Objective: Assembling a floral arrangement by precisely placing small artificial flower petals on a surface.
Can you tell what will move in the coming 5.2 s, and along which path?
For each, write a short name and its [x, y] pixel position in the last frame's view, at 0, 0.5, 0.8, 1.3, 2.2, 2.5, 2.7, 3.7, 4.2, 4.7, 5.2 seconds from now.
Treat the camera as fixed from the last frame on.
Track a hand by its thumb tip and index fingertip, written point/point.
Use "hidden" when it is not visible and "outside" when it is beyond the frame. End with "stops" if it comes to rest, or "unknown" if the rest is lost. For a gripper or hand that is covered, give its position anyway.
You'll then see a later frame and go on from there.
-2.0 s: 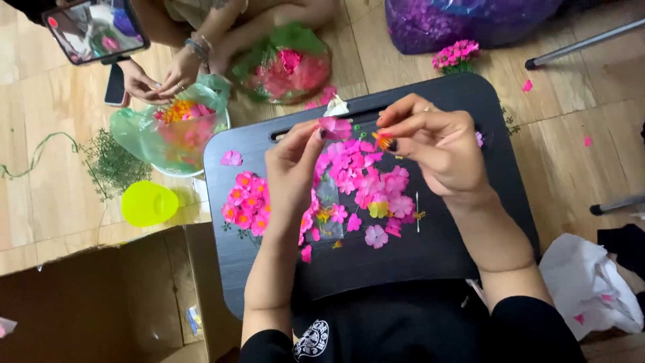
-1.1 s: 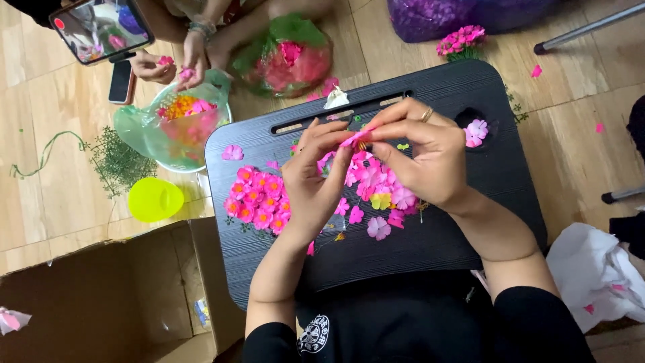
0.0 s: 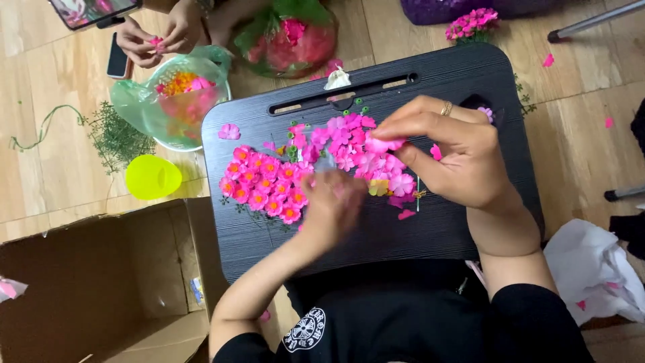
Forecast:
sprig of pink artificial flowers: [265, 185] [265, 185] [265, 185] [265, 185] [265, 185] [265, 185] [265, 185] [263, 181] [321, 136] [327, 120] [338, 113]
pink flower with yellow stamen: [384, 143] [361, 149] [357, 144] [314, 171] [323, 146] [315, 159] [316, 170] [302, 172] [300, 172] [319, 185] [333, 184]
pink fabric petal: [384, 143] [361, 149] hidden hidden hidden hidden hidden hidden hidden hidden hidden
pink fabric petal: hidden [356, 131] [357, 139] [314, 169] [323, 143] [315, 159] [316, 170] hidden hidden hidden hidden
left hand: [358, 195]/[366, 184] [341, 142]/[351, 133] [338, 144]/[349, 136] [296, 173]/[305, 173] [316, 157]/[320, 149] [311, 161]/[313, 153] [305, 172]/[302, 164] [213, 192]/[206, 194] [297, 154]/[295, 148] [308, 164]/[313, 157] [324, 166]/[330, 157]
right hand: [388, 154]/[379, 139] [370, 146]/[362, 146] [362, 148]/[357, 124] [311, 177]/[313, 173] [325, 153]/[329, 154] [324, 173]/[297, 149] [314, 175]/[296, 164] [313, 173]/[294, 177] [306, 169]/[298, 167] [322, 176]/[320, 178] [335, 172]/[331, 180]

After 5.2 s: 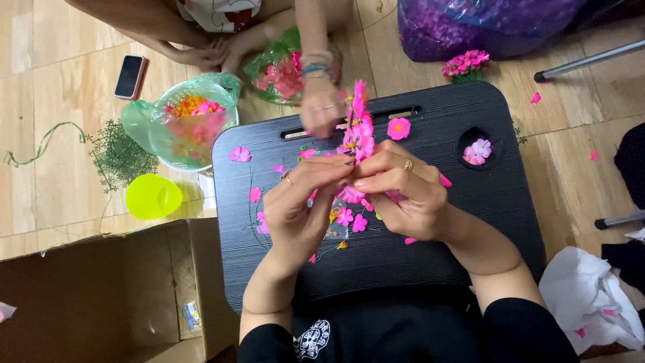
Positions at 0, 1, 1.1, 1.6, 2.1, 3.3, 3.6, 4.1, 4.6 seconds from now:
sprig of pink artificial flowers: [358, 129] [367, 127] [367, 127] [369, 129] [378, 133] [344, 146] [220, 168] [250, 118] [327, 113]
pink flower with yellow stamen: [352, 193] [355, 181] [354, 181] [359, 178] [372, 186] hidden hidden hidden hidden
bright pink flower head: [399, 128] [399, 128] [399, 128] [399, 128] [399, 128] hidden hidden [406, 126] [346, 151]
left hand: [344, 176]/[351, 167] [345, 162]/[354, 156] [345, 161]/[354, 157] [346, 162]/[362, 165] [348, 173]/[371, 177] [317, 166]/[332, 137] [207, 186]/[194, 159] [251, 137]/[241, 111] [313, 136]/[307, 108]
right hand: [354, 182]/[351, 188] [363, 165]/[359, 178] [363, 165]/[358, 178] [360, 171]/[361, 153] [366, 170]/[356, 166] [356, 165]/[354, 142] [390, 127]/[381, 124] [403, 133]/[400, 120] [349, 156]/[348, 150]

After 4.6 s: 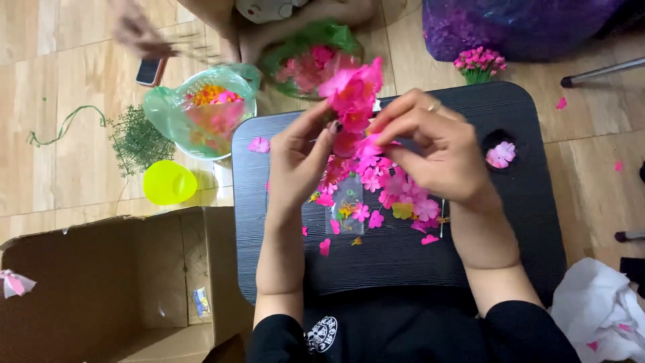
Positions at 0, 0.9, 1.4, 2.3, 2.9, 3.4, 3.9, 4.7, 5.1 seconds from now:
sprig of pink artificial flowers: [353, 106] [375, 112] [391, 105] [379, 128] [393, 128] [250, 185] [276, 208] [269, 200] [269, 200]
bright pink flower head: [371, 144] [379, 109] [395, 98] [381, 104] [404, 136] hidden hidden hidden hidden
left hand: [338, 129]/[334, 100] [345, 141]/[361, 126] [360, 136]/[387, 121] [357, 144]/[368, 142] [367, 173]/[382, 172] [198, 191]/[179, 188] [246, 218]/[234, 212] [355, 218]/[362, 198] [356, 203]/[355, 196]
right hand: [374, 150]/[374, 143] [366, 139]/[365, 149] [373, 135]/[380, 136] [372, 138]/[357, 138] [385, 158]/[381, 177] [381, 159]/[368, 161] [311, 170]/[305, 165] [383, 161]/[370, 164] [412, 198]/[405, 190]

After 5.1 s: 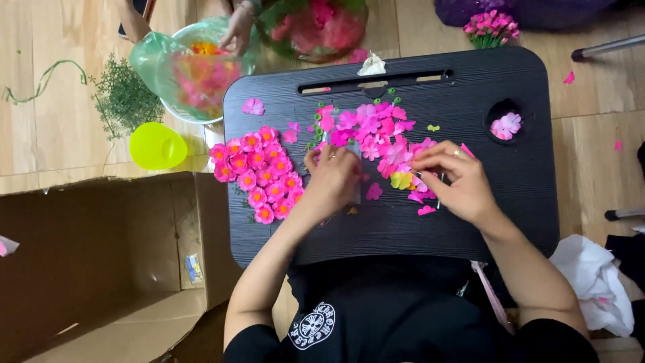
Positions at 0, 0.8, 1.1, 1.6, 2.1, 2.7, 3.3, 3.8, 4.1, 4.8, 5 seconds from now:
pink flower with yellow stamen: hidden [381, 177] [380, 173] [384, 174] [408, 175] [460, 173] [464, 182] [427, 186] [421, 184] stops
left hand: [358, 179]/[358, 172] [371, 168]/[369, 160] [372, 167]/[376, 161] [378, 172]/[382, 165] [395, 173]/[403, 171] [421, 180]/[423, 174] [425, 178]/[425, 172] [418, 172]/[422, 164] [414, 174]/[419, 168] [412, 175]/[416, 164] [412, 180]/[418, 173]
right hand: [419, 175]/[412, 167] [382, 183]/[379, 170] [383, 179]/[379, 168] [387, 179]/[386, 173] [407, 178]/[409, 178] [462, 177]/[458, 167] [464, 187]/[463, 177] [432, 191]/[429, 184] [428, 188]/[423, 183] stops

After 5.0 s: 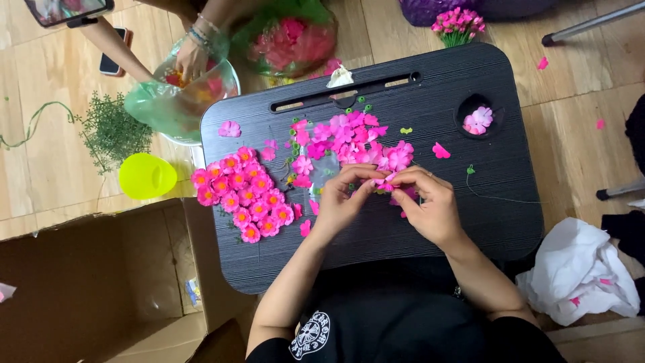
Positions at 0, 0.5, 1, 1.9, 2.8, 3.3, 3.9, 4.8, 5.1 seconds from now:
sprig of pink artificial flowers: [243, 193] [243, 193] [243, 193] [243, 193] [243, 193] [243, 193] [238, 190] [263, 179] [267, 175]
pink flower with yellow stamen: [385, 184] [392, 189] [430, 170] [390, 183] [370, 191] [329, 210] [272, 229] [249, 231] [254, 232]
left hand: [377, 183]/[382, 177] [382, 195]/[383, 186] [367, 169]/[377, 156] [378, 176]/[383, 166] [359, 194]/[367, 190] [224, 216]/[216, 214] [222, 210]/[215, 214] [252, 219]/[251, 215] [258, 220]/[257, 217]
right hand: [391, 189]/[387, 182] [393, 193]/[386, 182] [431, 176]/[427, 166] [394, 187]/[391, 180] [375, 194]/[378, 195] [338, 210]/[325, 209] [283, 226]/[267, 231] [261, 225]/[242, 233] [267, 225]/[251, 229]

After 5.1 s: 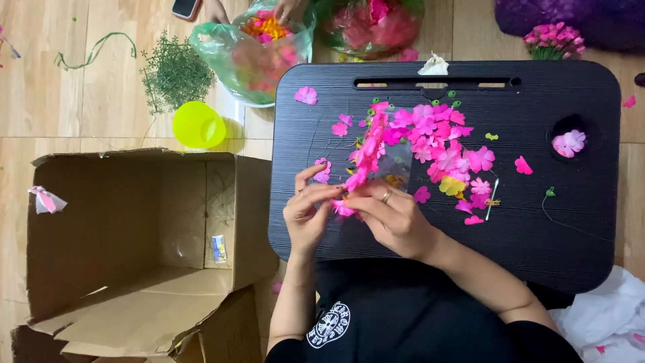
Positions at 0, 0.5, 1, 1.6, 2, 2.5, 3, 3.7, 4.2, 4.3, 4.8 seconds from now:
sprig of pink artificial flowers: [367, 153] [364, 154] [359, 164] [319, 151] [295, 134] [316, 136] stops
small yellow stamen: hidden hidden hidden hidden hidden [463, 193] [498, 193] [558, 194] [526, 201] [520, 202] [507, 198]
left hand: [340, 197]/[341, 193] [343, 195]/[346, 195] [336, 198]/[348, 202] [285, 169]/[291, 168] [271, 149]/[267, 144] [315, 157]/[306, 142] [449, 175]/[466, 166] [461, 186]/[466, 181] [471, 196]/[489, 189] [473, 200]/[487, 195] [483, 199]/[490, 194]
right hand: [356, 203]/[343, 204] [356, 202]/[346, 203] [350, 205]/[349, 211] [389, 172]/[396, 175] [491, 126]/[489, 123] [463, 205]/[461, 190] [536, 180]/[532, 169] [565, 203]/[568, 192] [529, 208]/[530, 197] [523, 208]/[524, 197] [509, 205]/[509, 193]

